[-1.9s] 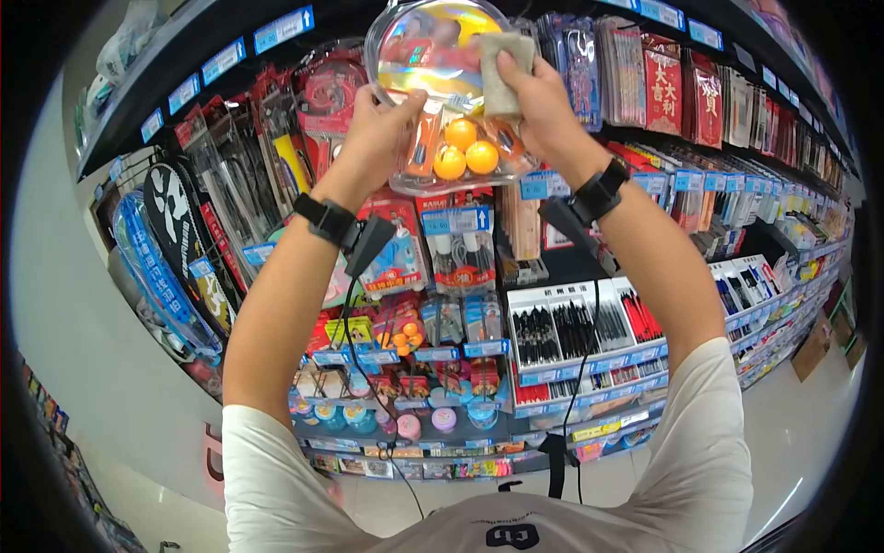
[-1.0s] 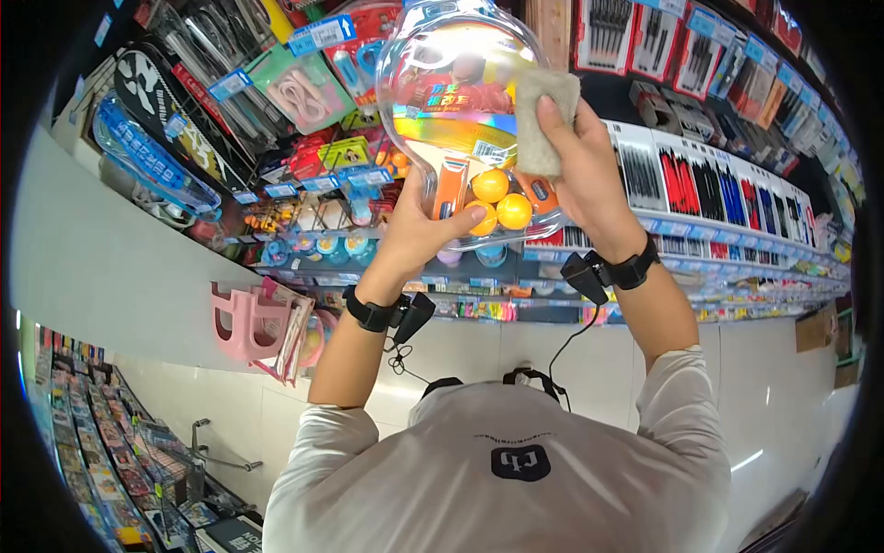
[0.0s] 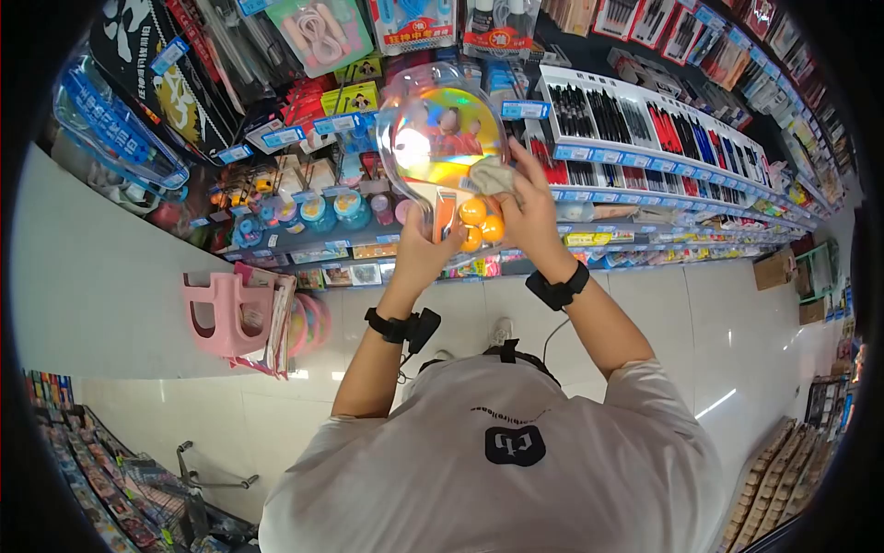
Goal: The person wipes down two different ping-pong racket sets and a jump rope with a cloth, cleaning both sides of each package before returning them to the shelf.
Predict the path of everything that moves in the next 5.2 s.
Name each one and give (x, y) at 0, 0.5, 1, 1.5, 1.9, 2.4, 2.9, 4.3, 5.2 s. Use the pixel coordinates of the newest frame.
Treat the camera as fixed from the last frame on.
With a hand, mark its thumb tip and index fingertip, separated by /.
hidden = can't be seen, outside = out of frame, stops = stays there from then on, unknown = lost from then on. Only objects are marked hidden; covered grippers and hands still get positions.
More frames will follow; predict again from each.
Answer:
ping-pong racket set in clear package: (447, 159) (470, 175) (489, 188) (492, 201) (494, 199) (505, 190) (469, 186) (486, 192) (471, 188)
beige cleaning cloth: (490, 177) (523, 177) (488, 182) (477, 155) (514, 118) (468, 205) (527, 180) (491, 147) (491, 191)
left hand: (463, 227)/(445, 204) (465, 233)/(454, 204) (492, 219)/(479, 194) (498, 229)/(489, 207) (493, 229)/(486, 209) (500, 222)/(493, 201) (472, 207)/(462, 191) (498, 226)/(486, 201) (438, 186)/(468, 180)
right hand: (495, 198)/(489, 171) (513, 185)/(523, 158) (493, 192)/(493, 152) (493, 153)/(501, 111) (513, 129)/(517, 108) (485, 193)/(465, 173) (523, 180)/(526, 167) (494, 167)/(497, 148) (504, 205)/(494, 188)

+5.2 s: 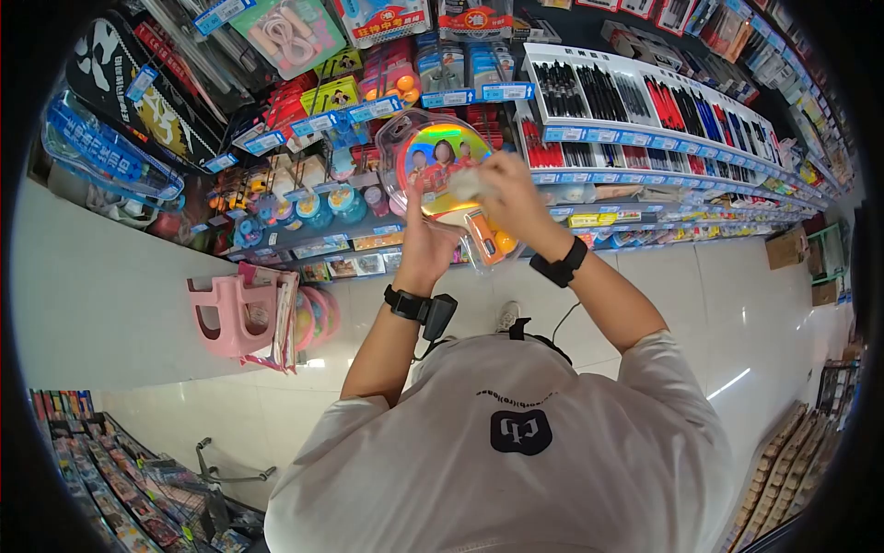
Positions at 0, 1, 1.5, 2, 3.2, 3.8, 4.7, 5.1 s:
ping-pong racket set in clear package: (446, 182) (433, 180) (429, 179) (423, 175) (425, 178) (464, 158) (477, 163) (493, 128)
beige cleaning cloth: (467, 184) (482, 212) (512, 189) (530, 186) (505, 224) (551, 196) (568, 147) (546, 158)
left hand: (410, 183)/(443, 174) (390, 178)/(425, 167) (384, 182)/(423, 168) (368, 187)/(405, 167) (457, 206)/(457, 190) (485, 173)/(484, 157) (488, 178)/(486, 167) (528, 170)/(514, 147)
right hand: (482, 198)/(470, 181) (509, 208)/(485, 196) (526, 204)/(513, 183) (521, 200)/(525, 178) (531, 224)/(522, 203) (568, 205)/(560, 189) (584, 151)/(571, 140) (531, 183)/(537, 146)

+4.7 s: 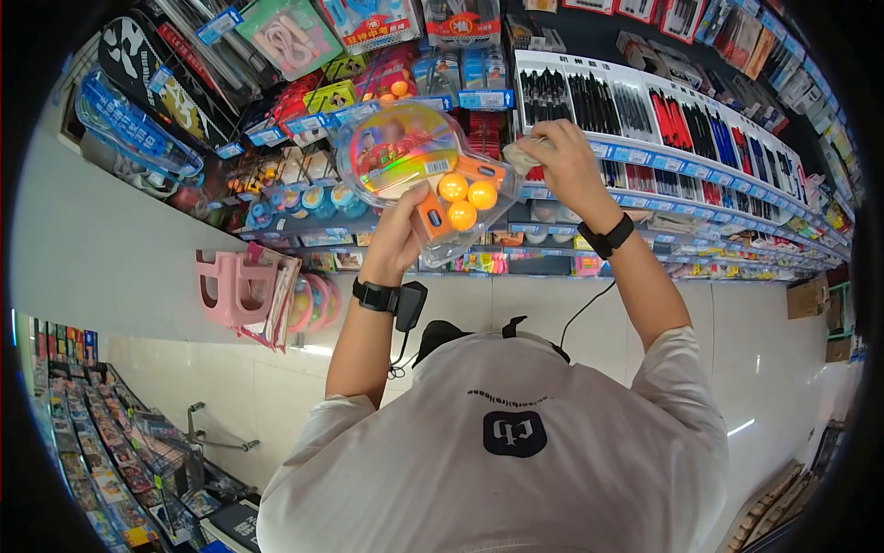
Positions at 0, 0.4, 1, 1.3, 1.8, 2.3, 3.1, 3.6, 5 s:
ping-pong racket set in clear package: (421, 169) (426, 133) (508, 139) (489, 156) (503, 170) (498, 191) (489, 195) (510, 191) (463, 170)
beige cleaning cloth: (522, 155) (478, 163) (480, 158) (481, 156) (483, 151) (503, 106) (533, 123) (466, 178) (526, 151)
left hand: (426, 183)/(436, 173) (462, 177)/(459, 153) (448, 180)/(439, 159) (470, 211)/(461, 174) (489, 231)/(460, 179) (487, 244)/(460, 187) (475, 253)/(450, 199) (493, 251)/(471, 196) (461, 221)/(442, 180)
right hand: (542, 160)/(525, 147) (456, 189)/(472, 151) (531, 170)/(518, 150) (527, 175)/(515, 165) (489, 165)/(502, 113) (519, 121)/(510, 99) (539, 132)/(538, 117) (490, 174)/(473, 161) (520, 156)/(523, 145)

